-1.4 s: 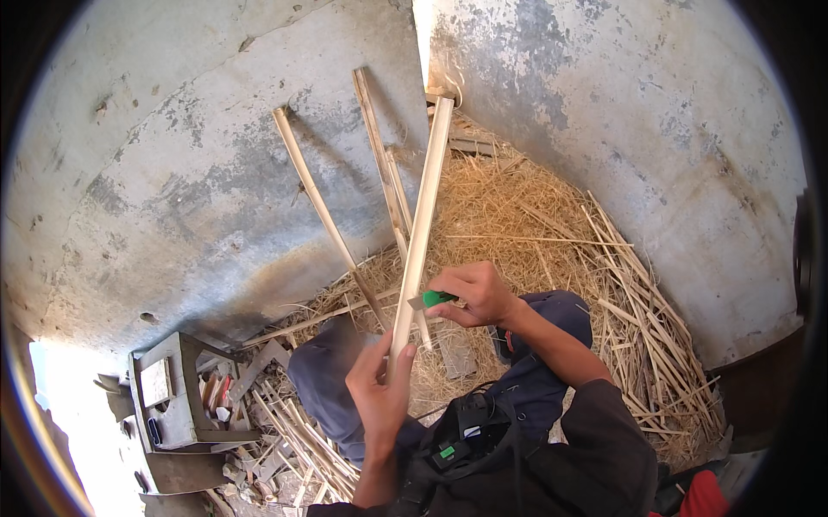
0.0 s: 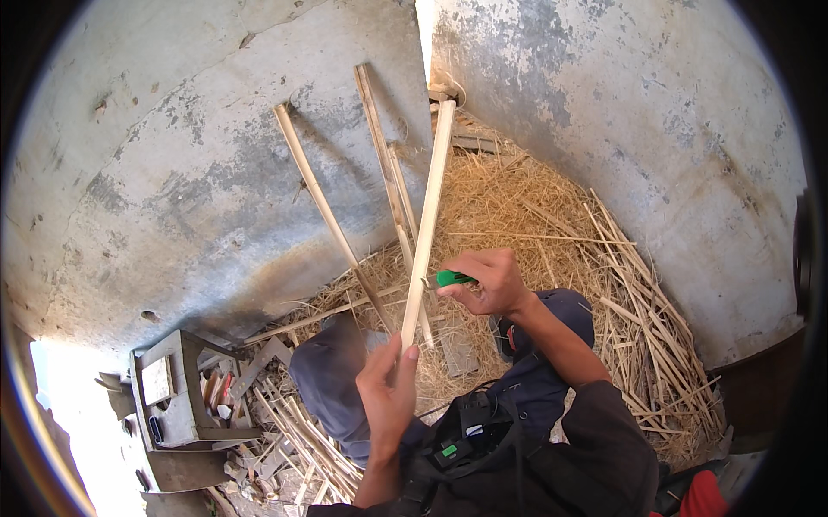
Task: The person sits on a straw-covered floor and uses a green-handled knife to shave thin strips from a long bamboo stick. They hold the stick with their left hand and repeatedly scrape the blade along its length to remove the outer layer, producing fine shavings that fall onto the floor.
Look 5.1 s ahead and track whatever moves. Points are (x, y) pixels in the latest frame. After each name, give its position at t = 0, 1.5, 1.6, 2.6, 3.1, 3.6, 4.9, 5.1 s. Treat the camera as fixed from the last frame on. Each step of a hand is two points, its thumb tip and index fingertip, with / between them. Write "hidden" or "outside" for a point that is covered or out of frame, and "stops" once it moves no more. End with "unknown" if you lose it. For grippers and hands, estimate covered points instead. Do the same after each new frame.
long pale bamboo strip: (426, 233) (393, 283) (396, 282) (424, 228) (442, 241) (443, 246) (440, 299) (427, 286)
green-handled utility knife: (449, 278) (551, 168) (541, 173) (439, 304) (465, 270) (461, 271) (552, 176) (513, 209)
left hand: (410, 350)/(402, 334) (387, 397)/(381, 383) (388, 394)/(382, 380) (416, 342)/(403, 323) (423, 359)/(413, 342) (422, 362)/(410, 342) (418, 409)/(414, 395) (411, 388)/(404, 377)
right hand: (436, 296)/(445, 274) (538, 163)/(535, 168) (529, 172)/(527, 175) (429, 322)/(440, 298) (452, 281)/(461, 262) (449, 286)/(458, 265) (541, 171)/(538, 180) (504, 213)/(499, 213)

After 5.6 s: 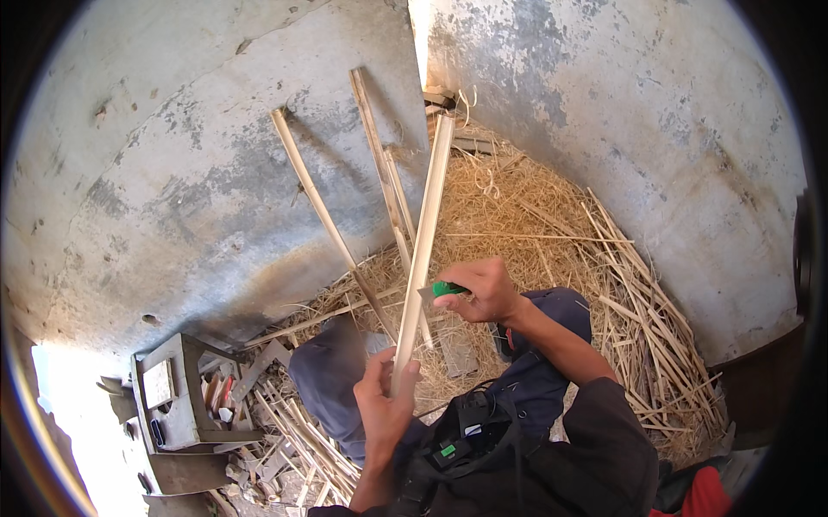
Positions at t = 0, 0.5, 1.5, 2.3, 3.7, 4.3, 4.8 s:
long pale bamboo strip: (423, 246) (430, 246) (442, 299) (446, 294) (463, 255) (451, 225) (423, 165)
green-handled utility knife: (445, 288) (456, 275) (504, 210) (500, 218) (513, 206) (525, 206) (429, 303)
left hand: (411, 365)/(402, 355) (407, 361)/(402, 361) (415, 396)/(413, 394) (413, 394)/(422, 392) (401, 387)/(372, 343) (373, 370)/(373, 371) (396, 331)/(385, 325)
right hand: (433, 304)/(442, 284) (441, 290)/(451, 269) (491, 208)/(494, 206) (485, 221)/(492, 217) (491, 184)/(477, 202) (531, 170)/(501, 167) (419, 321)/(423, 295)

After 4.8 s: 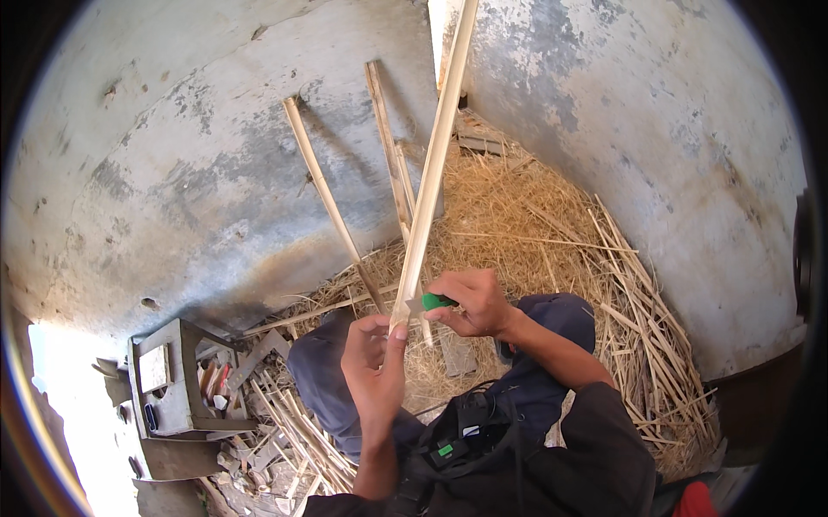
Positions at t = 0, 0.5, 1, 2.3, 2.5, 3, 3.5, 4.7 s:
long pale bamboo strip: (436, 162) (428, 163) (430, 164) (435, 184) (440, 198) (453, 237) (430, 213) (416, 174)
green-handled utility knife: (435, 301) (432, 301) (431, 299) (445, 274) (463, 249) (499, 200) (498, 203) (426, 321)
left hand: (400, 328)/(389, 321) (397, 329)/(389, 327) (395, 331)/(389, 336) (393, 357)/(387, 364) (394, 365)/(388, 373) (399, 391)/(391, 397) (390, 382)/(388, 383) (388, 348)/(394, 329)
right hand: (424, 318)/(428, 293) (421, 317)/(431, 294) (421, 315)/(429, 290) (432, 284)/(443, 268) (445, 260)/(454, 248) (483, 197)/(488, 192) (494, 204)/(482, 208) (417, 337)/(420, 312)

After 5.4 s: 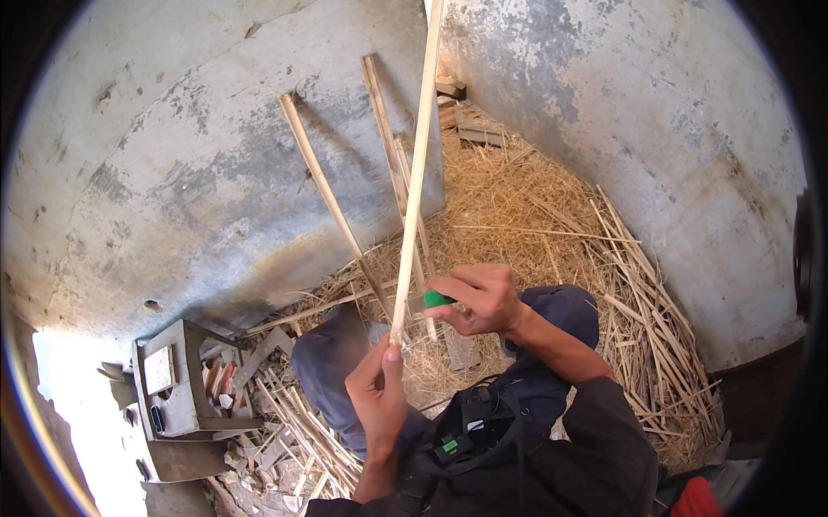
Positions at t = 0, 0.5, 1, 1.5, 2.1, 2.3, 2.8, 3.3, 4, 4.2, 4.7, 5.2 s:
long pale bamboo strip: (418, 171) (448, 188) (431, 171) (428, 170) (442, 181) (443, 180) (448, 175) (451, 175) (439, 172) (440, 172) (446, 184) (441, 183)
green-handled utility knife: (436, 299) (508, 207) (435, 314) (436, 314) (455, 283) (453, 285) (454, 282) (462, 272) (465, 278) (450, 294) (458, 287) (454, 286)
left hand: (393, 349)/(392, 330) (408, 367)/(406, 357) (405, 352)/(400, 340) (405, 348)/(407, 337) (410, 357)/(417, 351) (408, 349)/(416, 342) (420, 327)/(422, 311) (425, 337)/(422, 316) (420, 345)/(422, 330) (423, 344)/(419, 326) (427, 349)/(417, 329) (423, 350)/(412, 332)
right hand: (426, 312)/(430, 287) (494, 209)/(491, 210) (428, 335)/(436, 307) (426, 335)/(440, 307) (438, 299)/(448, 277) (437, 303)/(446, 278) (439, 300)/(449, 276) (454, 272)/(463, 252) (451, 292)/(454, 270) (436, 313)/(445, 286) (441, 305)/(454, 280) (438, 303)/(451, 277)

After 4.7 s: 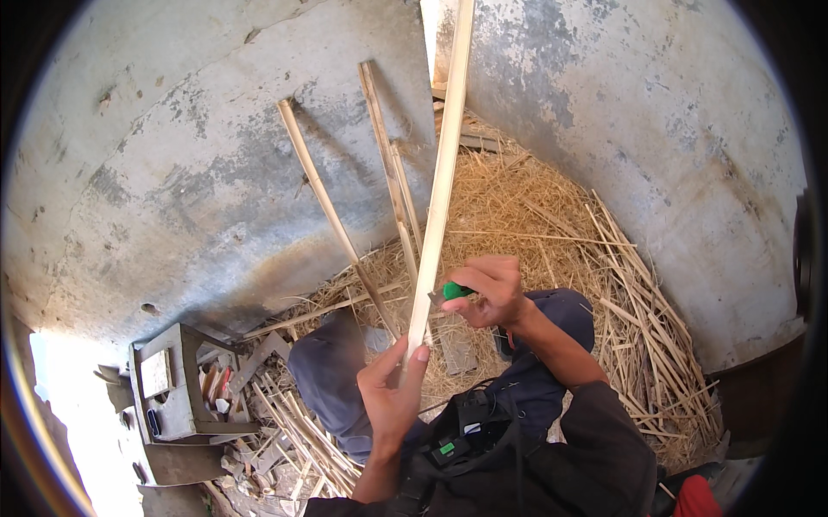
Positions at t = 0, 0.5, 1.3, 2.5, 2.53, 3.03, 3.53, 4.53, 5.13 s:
long pale bamboo strip: (441, 189) (436, 188) (483, 228) (389, 204) (392, 205) (449, 209) (437, 206) (457, 208) (455, 187)
green-handled utility knife: (453, 291) (449, 290) (519, 210) (506, 213) (503, 214) (454, 263) (461, 261) (472, 246) (477, 228)
left hand: (422, 352)/(413, 333) (419, 353)/(408, 335) (438, 378)/(434, 370) (376, 343)/(384, 338) (376, 343)/(384, 338) (403, 348)/(406, 336) (402, 341)/(399, 323) (414, 344)/(410, 321) (408, 337)/(421, 325)
right hand: (436, 308)/(448, 283) (433, 306)/(446, 281) (504, 209)/(502, 204) (492, 212)/(497, 201) (487, 217)/(494, 203) (433, 285)/(438, 276) (435, 281)/(432, 271) (441, 256)/(431, 242) (473, 231)/(459, 216)

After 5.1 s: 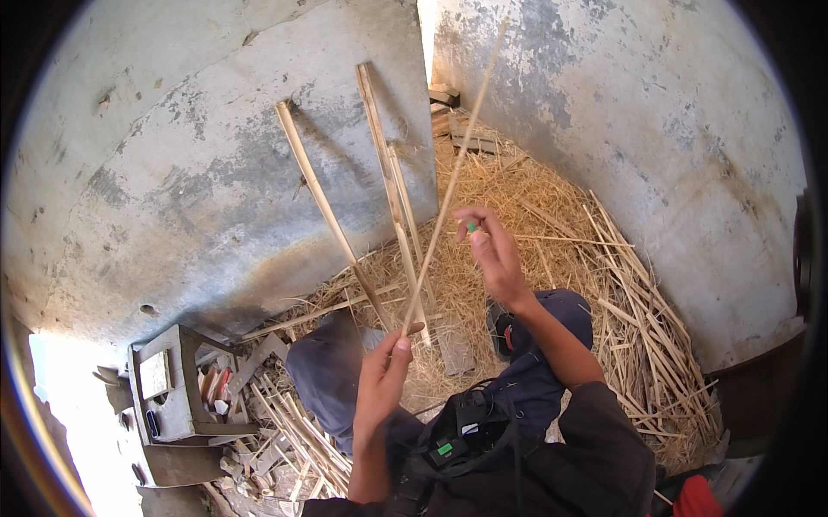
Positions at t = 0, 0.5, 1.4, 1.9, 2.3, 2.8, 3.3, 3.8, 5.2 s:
long pale bamboo strip: (452, 187) (417, 169) (422, 168) (422, 168) (423, 168) (422, 175) (418, 181) (416, 172) (446, 191)
green-handled utility knife: (474, 229) (420, 309) (427, 304) (426, 301) (425, 299) (428, 280) (462, 240) (419, 308) (473, 243)
left hand: (405, 337)/(418, 325) (384, 330)/(406, 337) (397, 329)/(399, 313) (400, 333)/(396, 314) (399, 334)/(398, 317) (397, 344)/(405, 330) (389, 346)/(418, 350) (386, 339)/(407, 345) (413, 356)/(402, 341)
right hand: (469, 232)/(456, 217) (410, 327)/(409, 301) (417, 322)/(421, 297) (416, 318)/(423, 292) (415, 315)/(421, 289) (420, 289)/(428, 268) (448, 247)/(440, 236) (415, 323)/(415, 300) (456, 248)/(441, 240)

